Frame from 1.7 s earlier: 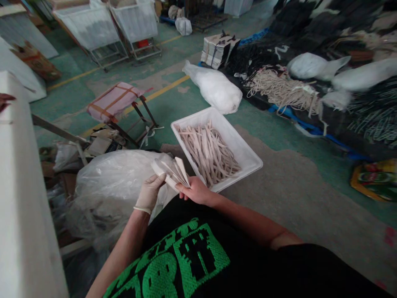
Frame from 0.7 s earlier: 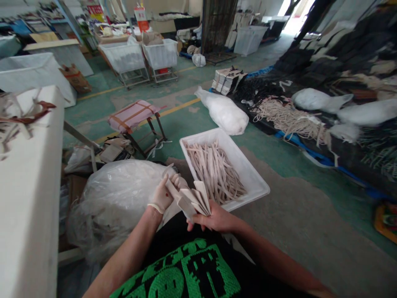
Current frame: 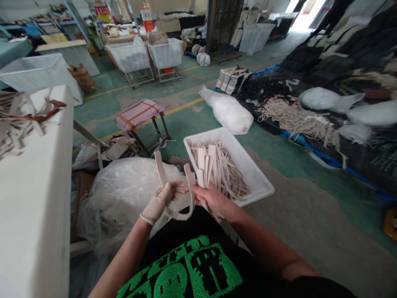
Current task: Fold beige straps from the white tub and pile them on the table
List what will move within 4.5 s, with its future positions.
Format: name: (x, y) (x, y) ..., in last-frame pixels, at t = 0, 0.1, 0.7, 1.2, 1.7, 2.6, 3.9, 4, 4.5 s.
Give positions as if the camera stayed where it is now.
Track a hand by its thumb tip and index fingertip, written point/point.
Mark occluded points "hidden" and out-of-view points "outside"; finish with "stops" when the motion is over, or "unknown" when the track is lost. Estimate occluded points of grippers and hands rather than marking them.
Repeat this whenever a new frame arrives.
bunch of beige straps: (202, 172) (198, 167) (200, 158) (196, 172) (208, 177) (211, 173) (161, 181) (154, 183) (148, 189)
left hand: (171, 182)/(182, 182) (176, 187)/(188, 189) (195, 205)/(196, 216) (197, 213)/(198, 220) (193, 207)/(192, 203) (152, 205)/(151, 204) (139, 209)/(143, 206) (135, 210)/(139, 207) (136, 210)/(140, 210)
right hand: (189, 189)/(187, 195) (184, 183)/(184, 189) (188, 174)/(185, 170) (192, 181)/(195, 184) (215, 176)/(210, 176) (205, 183)/(202, 186) (158, 199)/(155, 189) (156, 201)/(152, 193) (153, 205)/(152, 202)

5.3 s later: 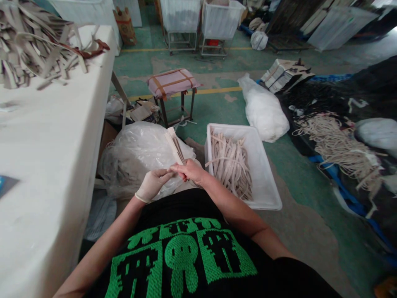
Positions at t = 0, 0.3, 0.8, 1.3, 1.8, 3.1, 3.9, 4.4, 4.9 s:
bunch of beige straps: (178, 151) (176, 152) (183, 158) (174, 172) (174, 173) (196, 178) (218, 180) (207, 179) (196, 179)
left hand: (176, 175)/(175, 177) (178, 180)/(180, 182) (166, 166)/(167, 171) (153, 151)/(157, 155) (163, 160)/(167, 160) (169, 163)/(171, 166) (201, 160)/(206, 160) (200, 165)/(204, 167) (193, 174)/(194, 171)
right hand: (170, 168)/(171, 173) (171, 170)/(176, 174) (175, 175)/(177, 184) (172, 191)/(176, 198) (171, 189)/(175, 196) (189, 187)/(191, 197) (205, 179)/(202, 190) (199, 181)/(198, 190) (192, 190)/(191, 190)

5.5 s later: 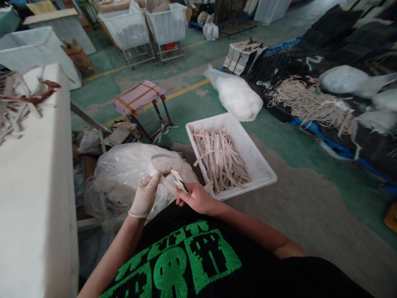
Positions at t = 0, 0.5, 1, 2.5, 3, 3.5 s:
bunch of beige straps: (177, 183) (169, 186) (187, 179) (192, 154) (183, 162) (232, 146)
left hand: (159, 175)/(164, 176) (165, 181)/(175, 186) (173, 169)/(187, 177) unknown
right hand: (173, 192)/(176, 201) (175, 181)/(167, 179) (179, 194)/(178, 201) (178, 159)/(178, 160) (185, 169)/(189, 169) (238, 140)/(234, 139)

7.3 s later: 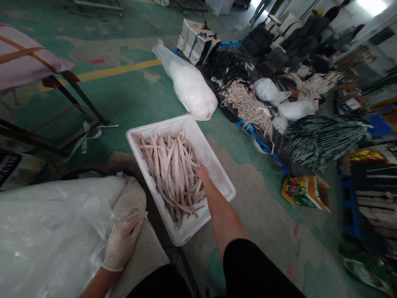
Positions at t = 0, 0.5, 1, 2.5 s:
bunch of beige straps: (194, 171) (189, 162) hidden hidden
left hand: (142, 220)/(146, 214) (143, 217)/(149, 211) (143, 217)/(148, 210) (150, 213)/(155, 208)
right hand: (194, 169)/(197, 168) (187, 166)/(190, 164) unknown

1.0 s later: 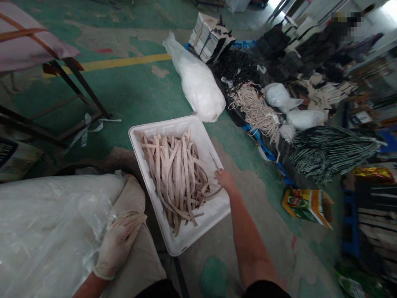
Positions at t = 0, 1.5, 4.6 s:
left hand: (140, 226)/(145, 218) (148, 222)/(153, 215) (146, 222)/(153, 216)

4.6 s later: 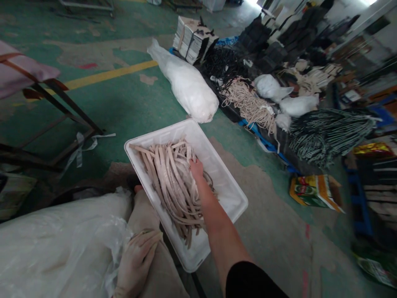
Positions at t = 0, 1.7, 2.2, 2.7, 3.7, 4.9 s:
bunch of beige straps: hidden (174, 212) (199, 226) (236, 156) outside hidden

